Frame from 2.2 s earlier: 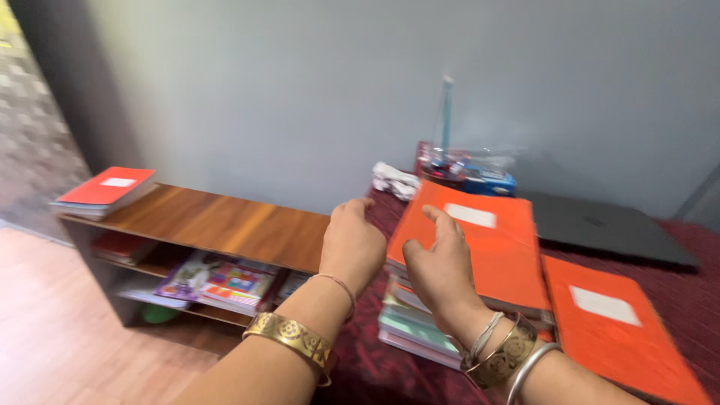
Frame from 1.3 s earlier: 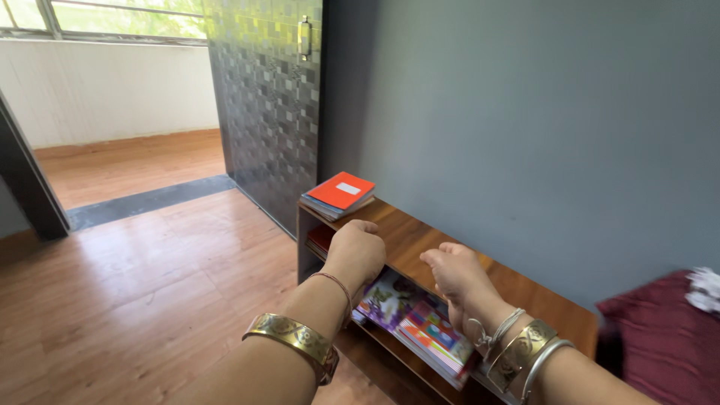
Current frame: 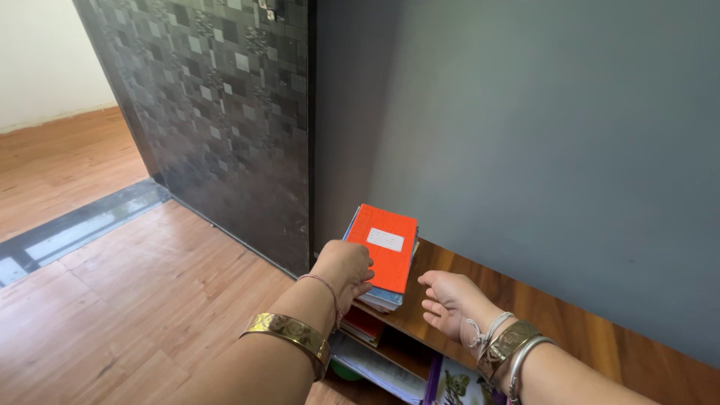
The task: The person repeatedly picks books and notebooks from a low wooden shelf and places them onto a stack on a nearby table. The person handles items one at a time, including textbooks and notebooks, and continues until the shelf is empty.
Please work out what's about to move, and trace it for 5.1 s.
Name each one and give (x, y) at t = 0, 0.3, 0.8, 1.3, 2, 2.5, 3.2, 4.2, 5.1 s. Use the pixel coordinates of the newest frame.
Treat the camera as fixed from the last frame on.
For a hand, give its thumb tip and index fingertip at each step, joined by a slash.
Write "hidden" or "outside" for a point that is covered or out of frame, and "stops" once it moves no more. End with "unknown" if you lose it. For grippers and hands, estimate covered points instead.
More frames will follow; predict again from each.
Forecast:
orange notebook with white label: (382, 246) (382, 246) (378, 243) (378, 245) (401, 249) (499, 252) outside hidden hidden
left hand: (356, 286)/(359, 288) (345, 277)/(345, 277) (343, 273)/(342, 269) (351, 302)/(346, 277) (363, 261)/(362, 258) (436, 269)/(437, 252) outside unknown
right hand: (424, 278)/(434, 283) (418, 272)/(424, 275) (405, 275)/(406, 282) (406, 286)/(412, 290) (432, 277)/(425, 279) (548, 306)/(536, 299) outside unknown

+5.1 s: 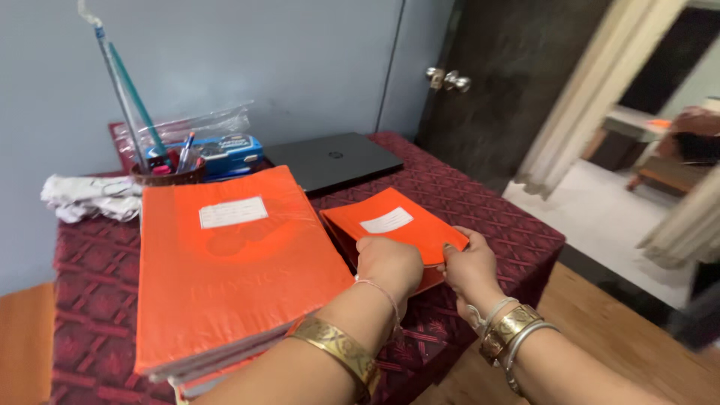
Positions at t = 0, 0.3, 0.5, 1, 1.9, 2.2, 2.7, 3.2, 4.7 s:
orange notebook with white label: (395, 228) (393, 239) (418, 290) stops
left hand: (406, 253)/(372, 251) (384, 294)/(382, 286) (385, 293)/(381, 280) (202, 295)/(187, 238) unknown
right hand: (445, 244)/(450, 230) (430, 258)/(435, 242) (425, 251)/(443, 232) (264, 249)/(266, 201) unknown

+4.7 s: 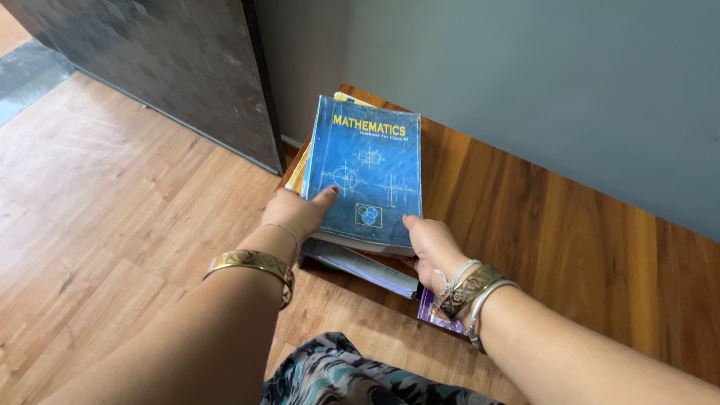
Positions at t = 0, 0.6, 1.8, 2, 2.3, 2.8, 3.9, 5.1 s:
blue mathematics textbook: (366, 172) (400, 193) hidden hidden hidden hidden outside hidden
left hand: (337, 192)/(294, 202) (375, 213)/(355, 217) unknown
right hand: (405, 214)/(397, 223) (442, 230)/(424, 243) unknown

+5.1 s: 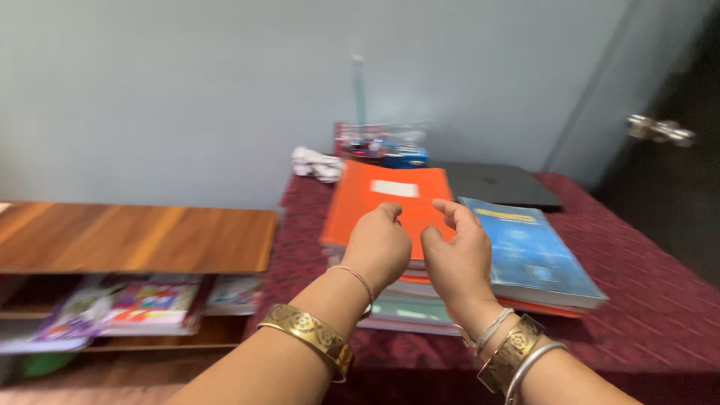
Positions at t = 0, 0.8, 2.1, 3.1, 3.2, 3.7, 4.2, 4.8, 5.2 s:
yellow textbook: outside outside outside outside outside outside outside outside (148, 257)
left hand: (395, 229)/(398, 206) outside outside outside outside outside outside outside (103, 250)/(139, 249)
right hand: (429, 229)/(437, 202) (1, 239)/(30, 220) outside outside outside outside outside outside (119, 363)/(160, 331)

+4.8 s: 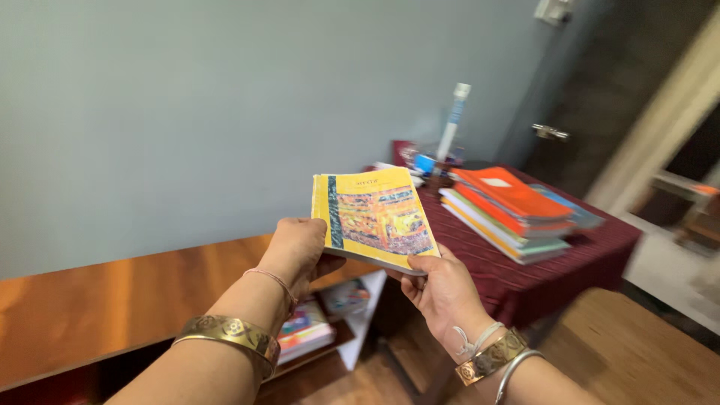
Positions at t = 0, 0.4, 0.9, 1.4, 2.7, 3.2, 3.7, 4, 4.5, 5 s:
yellow textbook: (375, 217) (557, 221) (599, 198) (581, 188) (564, 185) (591, 186) hidden hidden hidden hidden
left hand: (326, 223)/(342, 225) (514, 227)/(508, 226) (571, 194)/(565, 197) (569, 186)/(560, 188) (546, 201)/(531, 188) (530, 198)/(514, 180) (490, 264)/(458, 243) (448, 292)/(409, 274) (278, 293)/(245, 271) (69, 336)/(67, 323)
right hand: (415, 259)/(411, 245) (592, 261)/(582, 249) (625, 228)/(615, 225) (604, 213)/(604, 210) (566, 198)/(573, 183) (550, 200)/(542, 181) (501, 264)/(473, 236) (452, 281)/(424, 247) (303, 262)/(279, 237) (158, 295)/(170, 295)

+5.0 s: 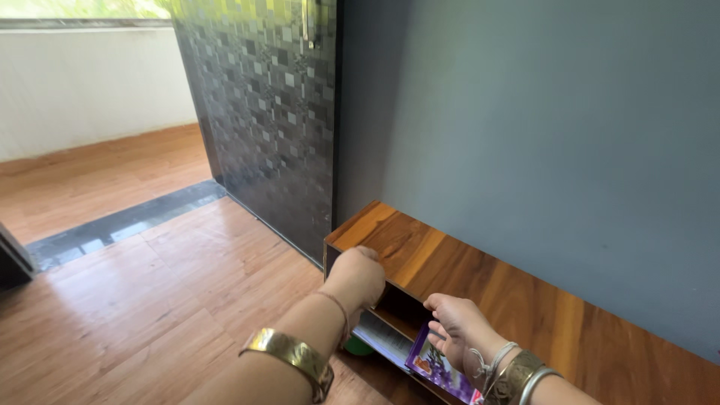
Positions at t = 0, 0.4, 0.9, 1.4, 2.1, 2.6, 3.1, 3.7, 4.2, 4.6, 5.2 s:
plain orange notebook: (356, 281) (356, 281) (356, 281) (356, 281) (356, 281) (350, 278) (352, 281) (362, 292) (354, 286) (354, 280) (409, 383)
left hand: (370, 284)/(376, 275) (350, 268)/(352, 266) (331, 279)/(329, 276) (337, 304)/(335, 297) (335, 318)/(338, 314) (344, 296)/(343, 296) (344, 297)/(340, 295) (351, 317)/(349, 316) (340, 304)/(343, 310) (347, 301)/(349, 307) (405, 379)/(410, 385)
right hand: (427, 303)/(438, 307) (399, 273)/(411, 285) (378, 277)/(383, 286) (378, 310)/(375, 314) (387, 312)/(388, 319) (381, 309)/(382, 318) (379, 316)/(379, 322) (383, 321)/(391, 321) (383, 335)/(389, 332) (391, 343)/(391, 338) outside

